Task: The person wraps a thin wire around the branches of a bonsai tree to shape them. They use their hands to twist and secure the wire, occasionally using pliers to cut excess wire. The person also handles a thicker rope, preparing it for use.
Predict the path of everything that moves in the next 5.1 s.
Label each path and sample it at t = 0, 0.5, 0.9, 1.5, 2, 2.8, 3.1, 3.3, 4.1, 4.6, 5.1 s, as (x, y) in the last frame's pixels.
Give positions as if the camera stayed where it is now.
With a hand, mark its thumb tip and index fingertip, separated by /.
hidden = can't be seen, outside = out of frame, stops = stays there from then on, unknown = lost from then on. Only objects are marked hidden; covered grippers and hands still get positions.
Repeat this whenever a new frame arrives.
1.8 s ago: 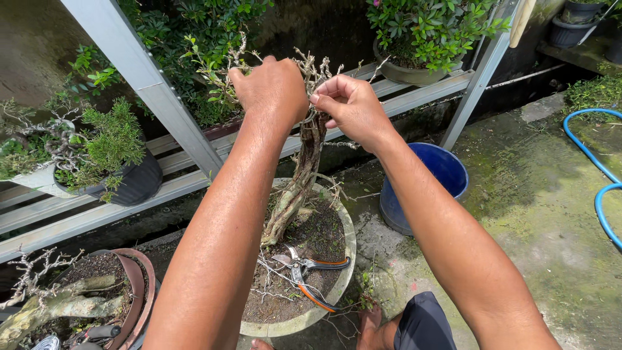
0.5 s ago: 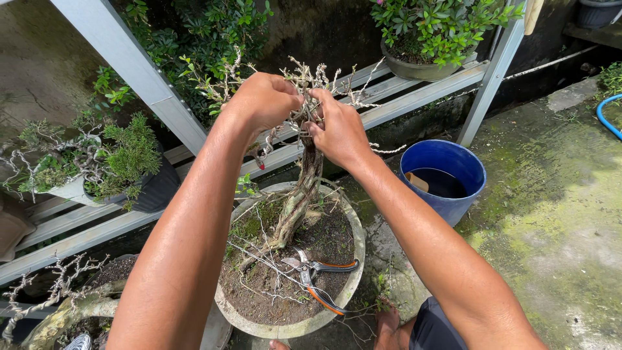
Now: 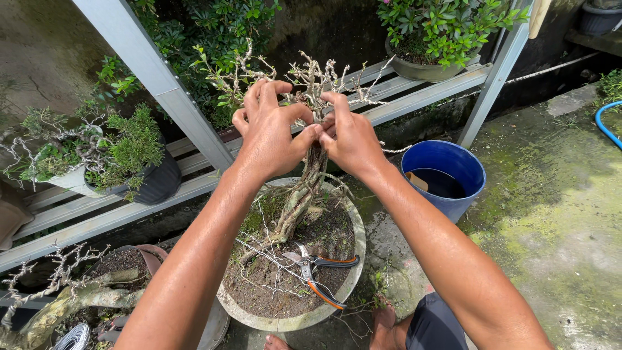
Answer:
thick whitish bent wire: hidden (294, 119) (296, 122) (308, 143) (298, 144) (301, 137) (307, 144) (305, 141) (310, 156) (306, 143) (303, 116)
left hand: (316, 136)/(311, 131) (286, 149)/(269, 139) (286, 123)/(284, 126) (284, 120)/(285, 127) (295, 144)/(292, 156) (302, 153)/(298, 164) (312, 155)/(308, 173) (312, 152)/(310, 168) (300, 152)/(280, 127) (301, 103)/(301, 101) (275, 84)/(268, 98)
right hand: (325, 141)/(326, 100) (328, 124)/(325, 110) (308, 114)/(316, 115) (315, 177)/(313, 177) (281, 177)/(287, 173) (290, 156)/(288, 160) (289, 185)/(302, 191) (308, 176)/(309, 169) (304, 169)/(320, 151) (295, 167)/(312, 150) (296, 149)/(308, 134)

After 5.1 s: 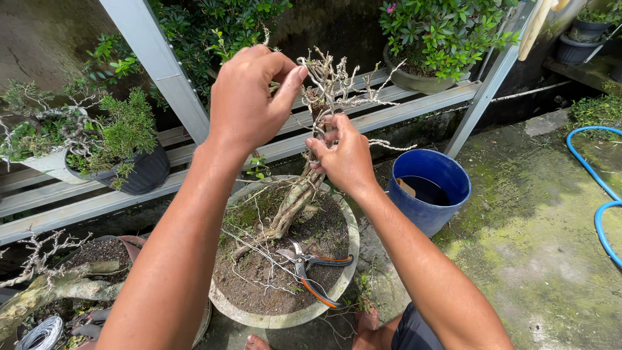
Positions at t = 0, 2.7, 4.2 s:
thick whitish bent wire: (322, 113) outside outside
left hand: (302, 78)/(292, 91) outside/(220, 347) outside
right hand: (309, 146)/(321, 131) (341, 43)/(351, 28) (409, 288)/(444, 283)

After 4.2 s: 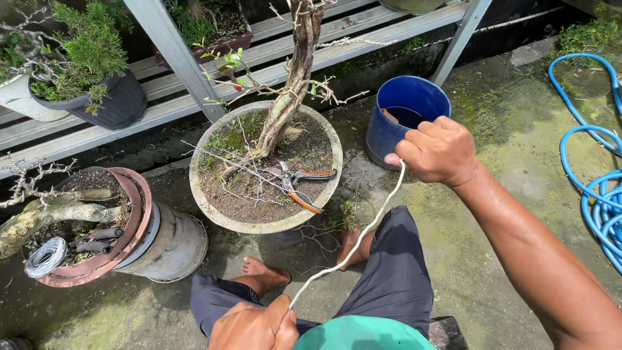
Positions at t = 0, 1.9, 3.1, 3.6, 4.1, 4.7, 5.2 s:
thick whitish bent wire: (356, 248) (336, 245) (380, 182) (381, 194) (416, 221) (323, 250) (371, 206)
right hand: (385, 166)/(416, 163) (363, 260)/(361, 243) (306, 294)/(290, 276) (331, 303)/(350, 299) (331, 317)/(317, 326) (334, 254)/(316, 246) (328, 279)/(326, 270)

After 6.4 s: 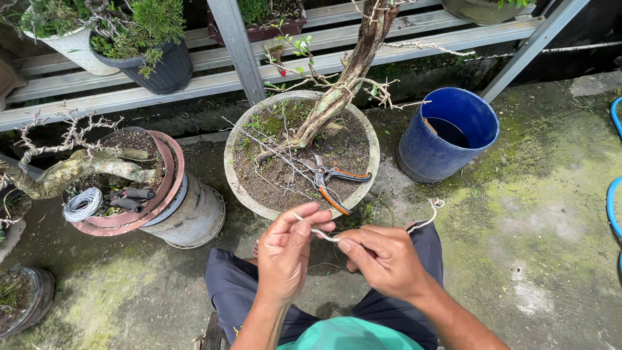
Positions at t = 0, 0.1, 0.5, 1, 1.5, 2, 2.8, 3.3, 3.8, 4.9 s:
thick whitish bent wire: (336, 240) (336, 239) (314, 252) (312, 252) (321, 257) (313, 253) (308, 229) (307, 233) (301, 241) (315, 237)
left hand: (307, 231)/(316, 213) (310, 234)/(318, 214) (287, 240)/(292, 217) (280, 240)/(281, 214) (295, 242)/(296, 209) (293, 240)/(300, 215) (272, 198)/(289, 188) (268, 201)/(281, 195) (259, 221)/(284, 218) (296, 249)/(293, 252)
right hand: (343, 249)/(335, 249) (343, 248)/(334, 248) (324, 261)/(306, 252) (321, 263)/(307, 250) (329, 267)/(312, 256) (322, 265)/(308, 253) (317, 237)/(302, 243) (309, 248)/(306, 234) (310, 251)/(309, 249) (316, 247)/(314, 260)

